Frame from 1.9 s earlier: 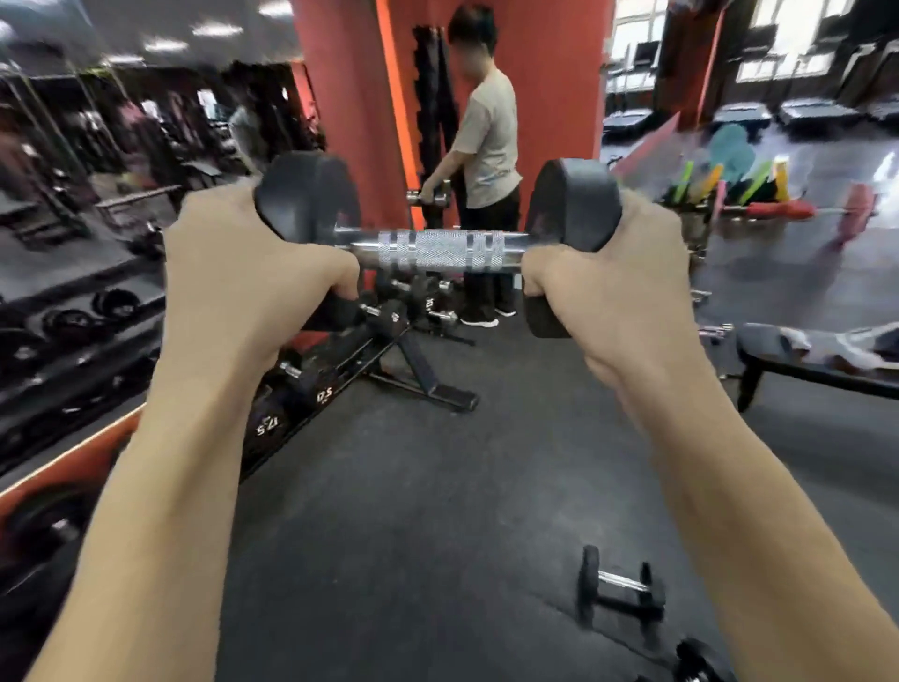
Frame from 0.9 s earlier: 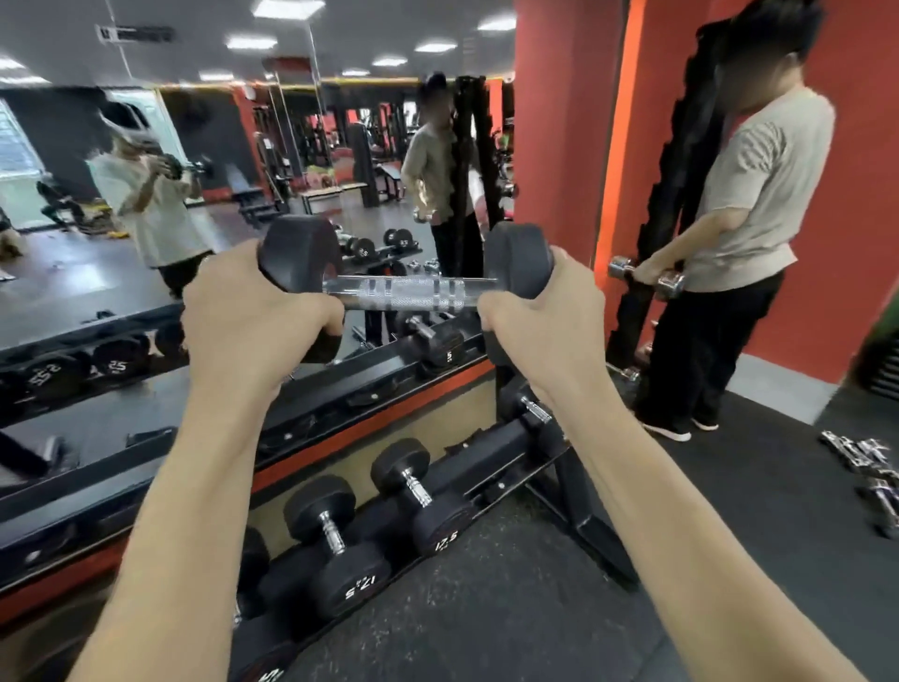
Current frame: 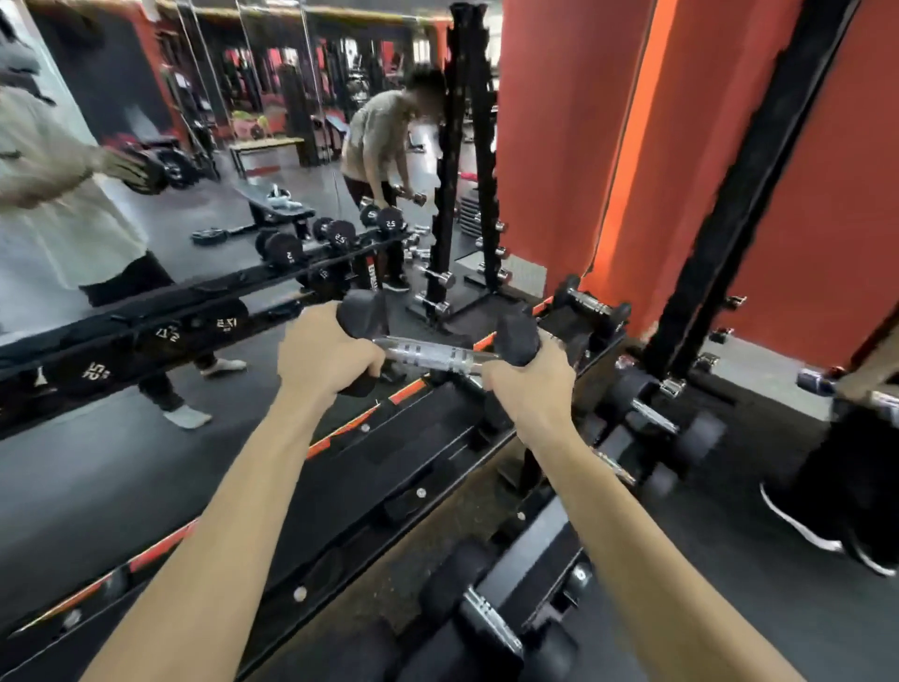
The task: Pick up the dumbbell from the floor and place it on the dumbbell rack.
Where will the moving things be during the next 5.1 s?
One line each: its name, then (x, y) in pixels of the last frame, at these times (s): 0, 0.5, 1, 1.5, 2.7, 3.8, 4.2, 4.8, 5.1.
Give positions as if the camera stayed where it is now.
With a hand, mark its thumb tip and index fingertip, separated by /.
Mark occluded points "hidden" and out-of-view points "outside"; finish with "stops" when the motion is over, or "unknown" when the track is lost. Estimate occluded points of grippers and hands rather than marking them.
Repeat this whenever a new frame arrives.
black dumbbell with chrome handle: (434, 357) (395, 407) (396, 443) (394, 452) hidden hidden hidden hidden hidden
left hand: (380, 364)/(365, 339) (342, 397)/(350, 370) (354, 420)/(367, 397) (385, 407)/(382, 386) unknown
right hand: (489, 373)/(505, 365) (416, 423)/(437, 417) (407, 459)/(422, 458) (435, 436)/(435, 440) unknown

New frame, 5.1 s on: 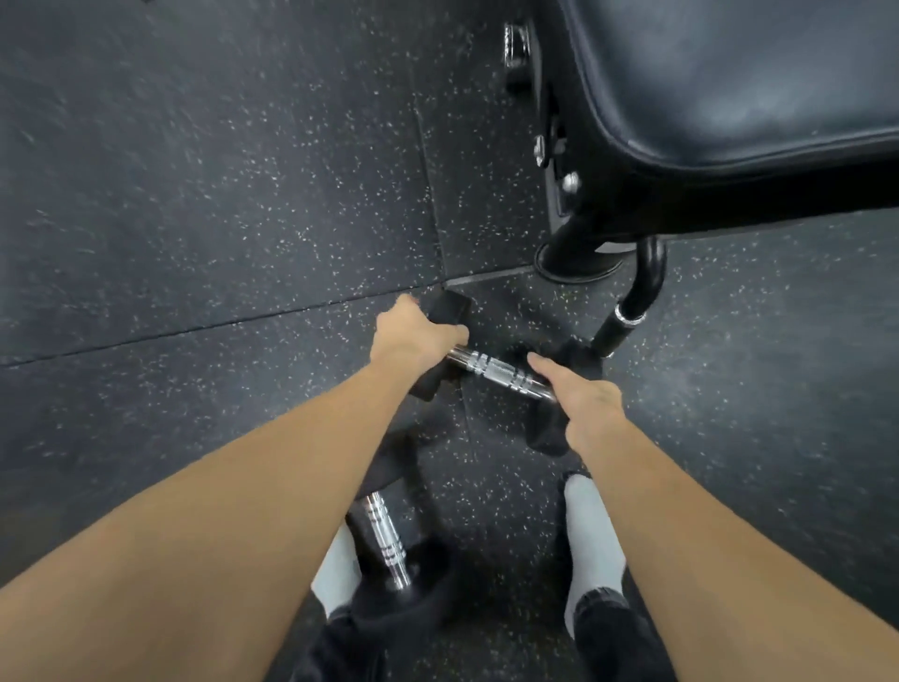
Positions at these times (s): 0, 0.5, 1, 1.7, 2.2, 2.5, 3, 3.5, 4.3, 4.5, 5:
black dumbbell with chrome handle: (500, 373) (491, 378) (592, 408) hidden hidden hidden hidden hidden hidden hidden hidden
left hand: (467, 333)/(420, 312) (442, 387)/(429, 359) outside/(332, 418) unknown
right hand: (524, 354)/(559, 388) (541, 409)/(565, 392) outside unknown

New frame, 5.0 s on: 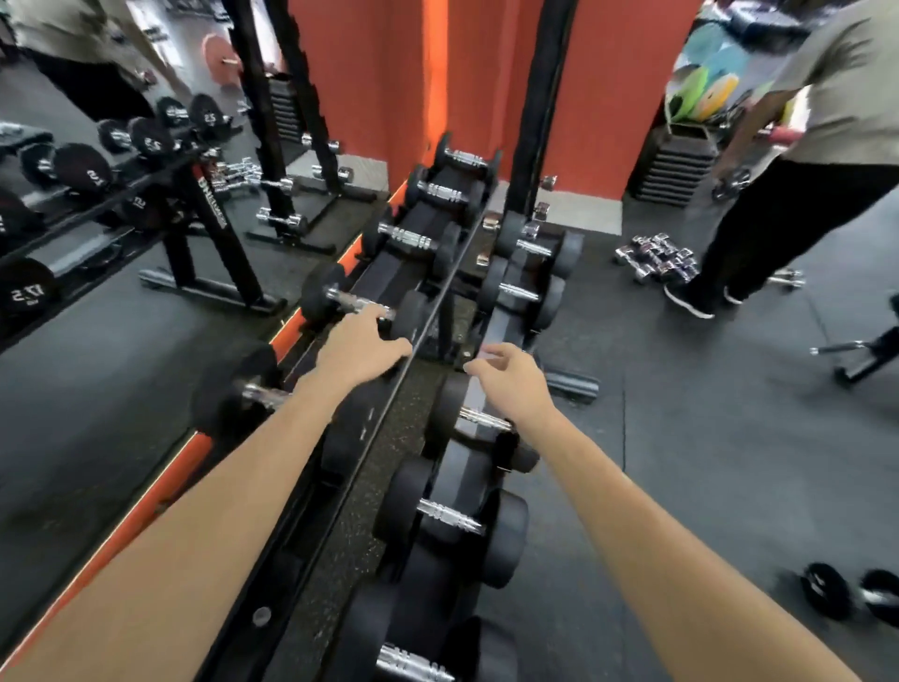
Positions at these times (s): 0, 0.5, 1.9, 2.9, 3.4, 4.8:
black dumbbell with chrome handle: (864, 595) (864, 595) (864, 595) (864, 595) (875, 603) outside
left hand: (409, 346)/(384, 311) (847, 490)/(802, 440) outside outside (880, 600)/(827, 586) outside
right hand: (467, 360)/(479, 346) outside outside outside outside outside

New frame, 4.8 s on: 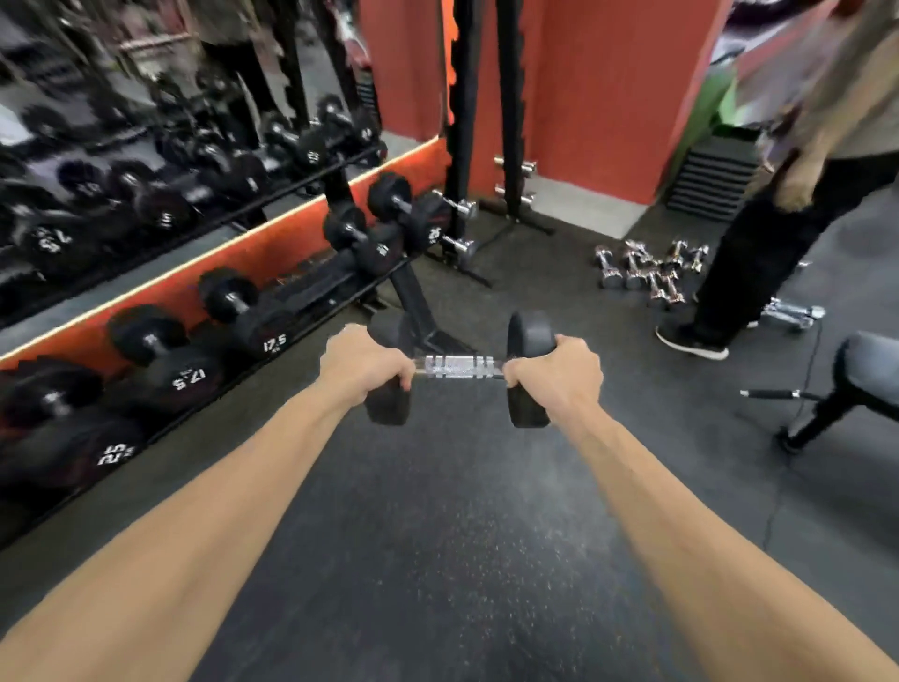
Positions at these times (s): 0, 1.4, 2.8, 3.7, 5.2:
black dumbbell with chrome handle: (459, 367) outside outside stops
left hand: (417, 384)/(389, 365) outside outside outside outside
right hand: (504, 375)/(521, 362) outside outside outside outside

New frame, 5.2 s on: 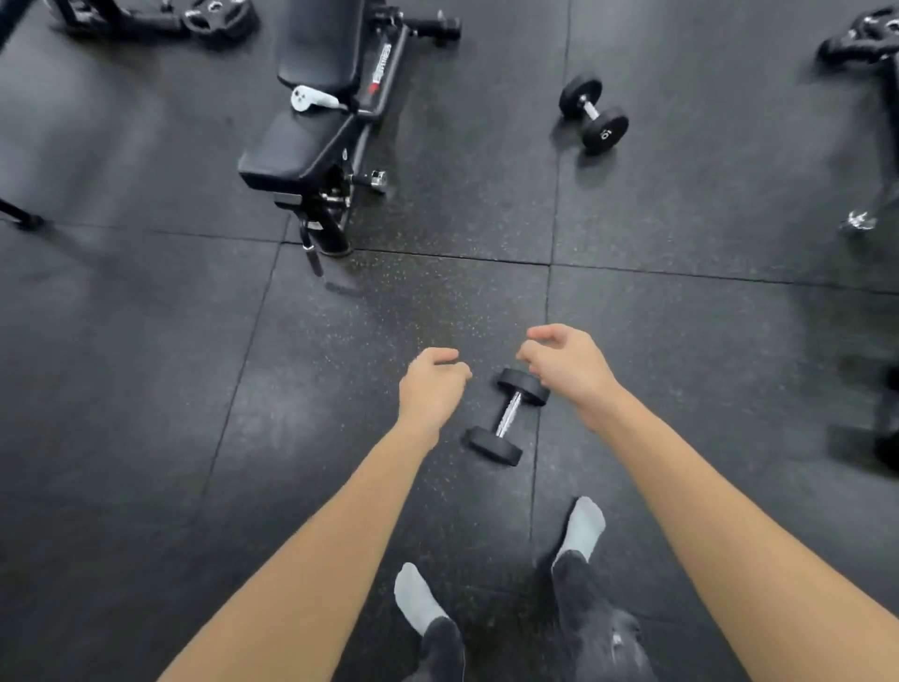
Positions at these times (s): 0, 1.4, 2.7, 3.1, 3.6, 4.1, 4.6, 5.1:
black dumbbell with chrome handle: (508, 415) (505, 414) outside hidden hidden hidden hidden hidden
left hand: (465, 370)/(459, 353) (501, 431)/(480, 444) outside unknown
right hand: (515, 353)/(517, 338) (519, 393)/(514, 371) outside unknown

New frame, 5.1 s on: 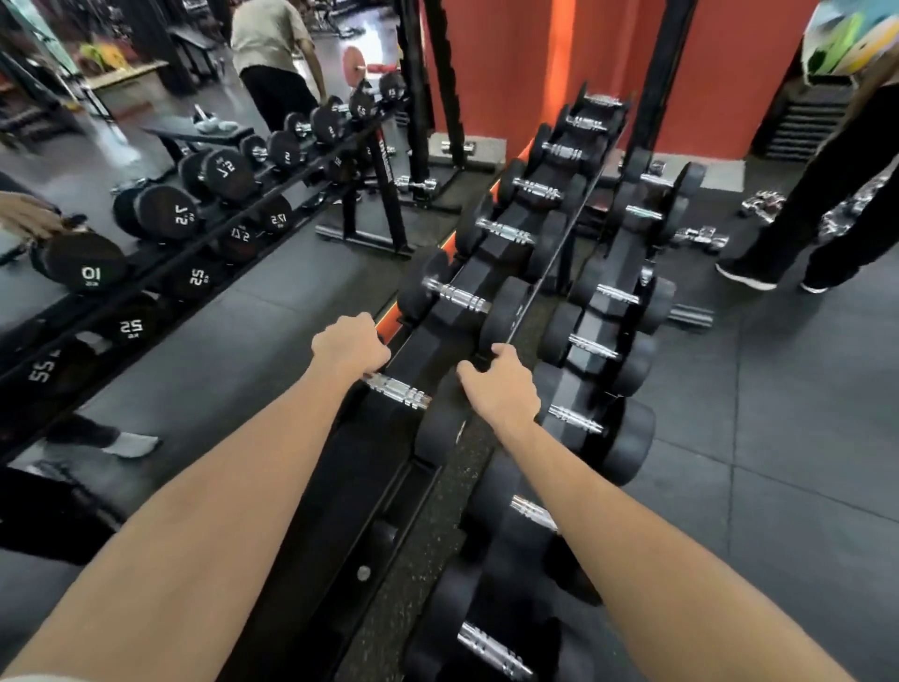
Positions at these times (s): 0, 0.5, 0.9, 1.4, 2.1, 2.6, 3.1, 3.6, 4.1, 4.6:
black dumbbell with chrome handle: (396, 391) (537, 485) hidden hidden hidden hidden hidden hidden hidden hidden
left hand: (379, 351)/(366, 333) outside unknown
right hand: (465, 363)/(495, 346) outside unknown

